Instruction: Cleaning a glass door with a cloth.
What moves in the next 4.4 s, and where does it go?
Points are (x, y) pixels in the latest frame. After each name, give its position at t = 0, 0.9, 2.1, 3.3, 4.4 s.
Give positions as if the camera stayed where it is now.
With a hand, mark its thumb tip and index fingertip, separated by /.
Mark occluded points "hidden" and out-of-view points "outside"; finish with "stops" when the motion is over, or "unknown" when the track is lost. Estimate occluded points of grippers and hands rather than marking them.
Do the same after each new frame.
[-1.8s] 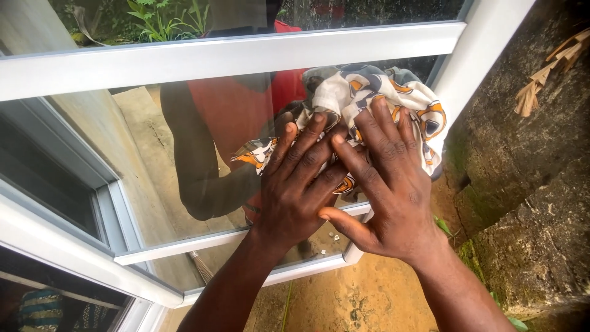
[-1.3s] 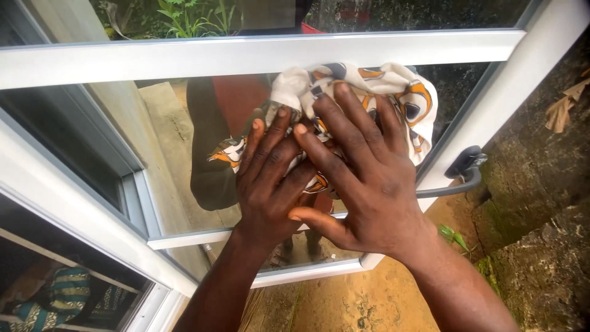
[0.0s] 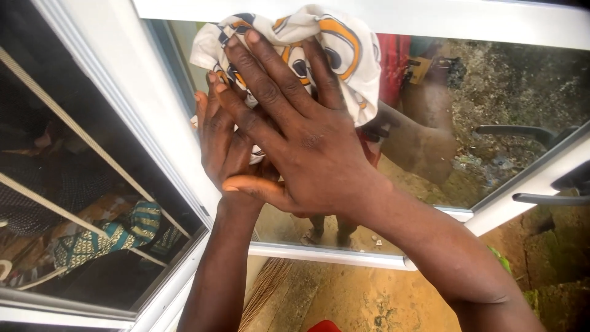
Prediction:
white cloth with orange and navy pattern: (290, 74) (273, 80) (434, 98) (447, 103) (437, 105)
white-framed glass door: (350, 129) (362, 121) (395, 116) (392, 110) (384, 112)
left hand: (295, 133)/(266, 97) (278, 135)/(243, 116) (413, 165)/(399, 129) (433, 144)/(439, 119) (428, 156)/(424, 129)
right hand: (224, 184)/(220, 86) (247, 182)/(227, 113) (402, 173)/(404, 114) (451, 156)/(528, 94) (440, 152)/(500, 92)

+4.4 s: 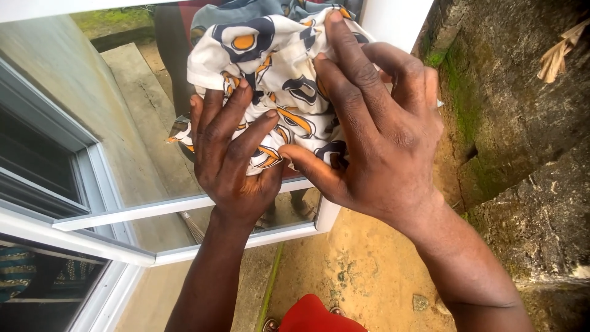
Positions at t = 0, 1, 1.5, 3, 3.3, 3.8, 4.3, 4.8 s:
white cloth with orange and navy pattern: (272, 88) (285, 93) (297, 102) (289, 72) (301, 67) (290, 71) (278, 113) (294, 137)
white-framed glass door: (207, 111) (222, 113) (226, 113) (231, 111) (229, 114) (228, 112) (224, 110) (204, 107)
left hand: (294, 145)/(273, 118) (313, 160)/(290, 129) (313, 153)/(298, 136) (277, 159)/(259, 129) (312, 183)/(284, 115) (281, 218)/(275, 139) (305, 225)/(281, 168) (342, 213)/(313, 178)
right hand: (284, 147)/(324, 60) (297, 144)/(346, 58) (308, 150)/(351, 83) (321, 100)/(329, 82) (311, 121)/(312, 52) (283, 150)/(279, 91) (284, 162)/(298, 150) (277, 177)/(300, 166)

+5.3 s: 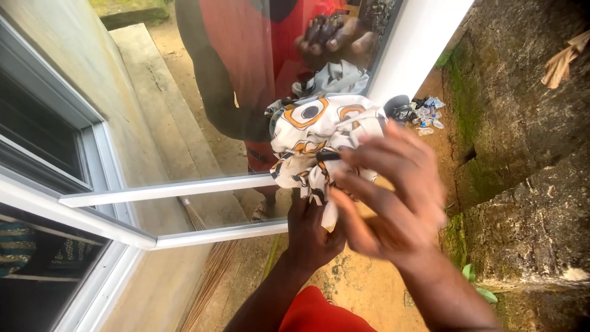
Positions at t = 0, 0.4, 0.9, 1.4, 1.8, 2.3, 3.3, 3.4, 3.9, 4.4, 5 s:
white cloth with orange and navy pattern: (323, 143) (337, 138) (353, 145) (364, 138) (351, 168) (304, 191) (229, 188) (216, 187) (162, 190) (130, 203) (148, 198)
white-framed glass door: (212, 83) (221, 84) (236, 85) (243, 82) (256, 88) (267, 84) (249, 82) (248, 82) (247, 83) (242, 87) (244, 91)
left hand: (348, 213)/(336, 183) (338, 211)/(332, 190) (329, 210)/(321, 187) (355, 195)/(343, 169) (330, 174)/(332, 154) (273, 214)/(268, 172) (217, 213)/(202, 192) (205, 212)/(188, 193) (182, 229)/(140, 203) (167, 235)/(143, 213) (192, 227)/(164, 208)
right hand: (329, 185)/(337, 175) (337, 190)/(347, 186) (335, 199)/(342, 185) (322, 202)/(325, 193) (332, 206)/(328, 193) (296, 213)/(319, 170) (253, 216)/(244, 204) (254, 213)/(249, 204) (224, 204)/(216, 193) (166, 247)/(170, 238) (184, 237)/(177, 224)

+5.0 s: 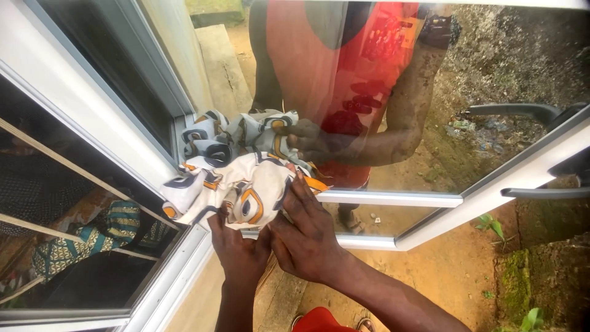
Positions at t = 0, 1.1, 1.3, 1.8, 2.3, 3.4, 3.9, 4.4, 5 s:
white cloth with orange and navy pattern: (242, 189) (319, 119) (337, 107) (377, 83) (415, 71) (401, 87) (397, 108) (399, 118) (393, 135)
white-framed glass door: (341, 97) (346, 107) (342, 108) (336, 108) (334, 101) (322, 95) (328, 96) (332, 100) (327, 97)
left hand: (271, 221)/(250, 200) (317, 166)/(306, 137) (331, 153)/(323, 128) (346, 141)/(357, 113) (386, 134)/(396, 101) (382, 150)/(394, 131) (379, 158)/(391, 138) (383, 169)/(388, 147) (390, 181)/(381, 154)
right hand: (273, 230)/(269, 217) (330, 201)/(308, 189) (340, 193)/(325, 169) (375, 167)/(373, 125) (418, 134)/(427, 102) (436, 131)/(427, 113) (431, 144)/(429, 126) (428, 164)/(431, 134) (421, 172)/(430, 137)

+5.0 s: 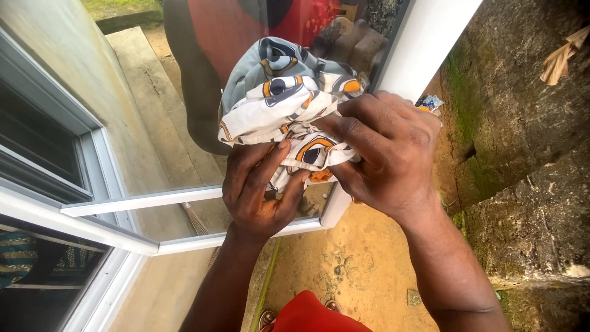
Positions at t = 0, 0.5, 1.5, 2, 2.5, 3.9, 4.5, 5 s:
white cloth with orange and navy pattern: (295, 124) (291, 127) (285, 131) (277, 153) (278, 181) (293, 199) (266, 207) (230, 215)
white-framed glass door: (217, 92) (216, 92) (204, 93) (204, 92) (212, 96) (217, 100) (225, 102) (227, 103)
left hand: (304, 170)/(285, 145) (299, 161)/(285, 140) (294, 167)/(278, 141) (289, 179)/(275, 153) (276, 195)/(263, 173) (288, 223)/(277, 207) (256, 231)/(246, 213) (225, 236)/(210, 217)
right hand: (326, 157)/(325, 122) (339, 150)/(328, 118) (330, 150)/(325, 118) (307, 179)/(309, 145) (291, 187)/(292, 174) (319, 232)/(322, 230) (294, 237)/(294, 235) (266, 244)/(263, 235)

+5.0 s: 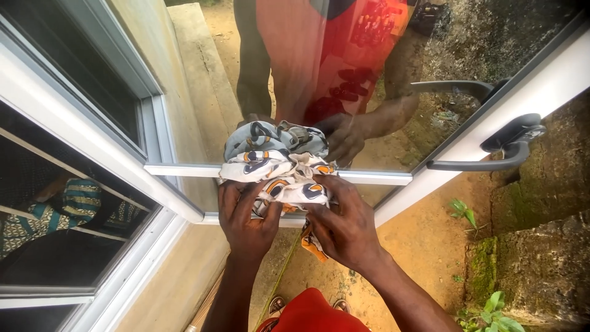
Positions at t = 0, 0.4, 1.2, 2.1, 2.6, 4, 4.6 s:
white cloth with orange and navy pattern: (281, 183) (252, 181) (203, 189) (205, 203) (217, 205) (299, 205) (324, 202)
white-framed glass door: (300, 74) (305, 71) (299, 69) (299, 69) (294, 72) (296, 87) (281, 82)
left hand: (272, 201)/(264, 180) (247, 200)/(233, 179) (200, 203)/(179, 189) (203, 213)/(185, 200) (215, 216)/(197, 199) (294, 229)/(283, 207) (325, 227)/(314, 205)
right hand: (311, 216)/(310, 207) (284, 219)/(278, 203) (229, 223)/(217, 208) (226, 233)/(220, 217) (241, 235)/(234, 220) (320, 241)/(324, 227) (346, 234)/(352, 224)

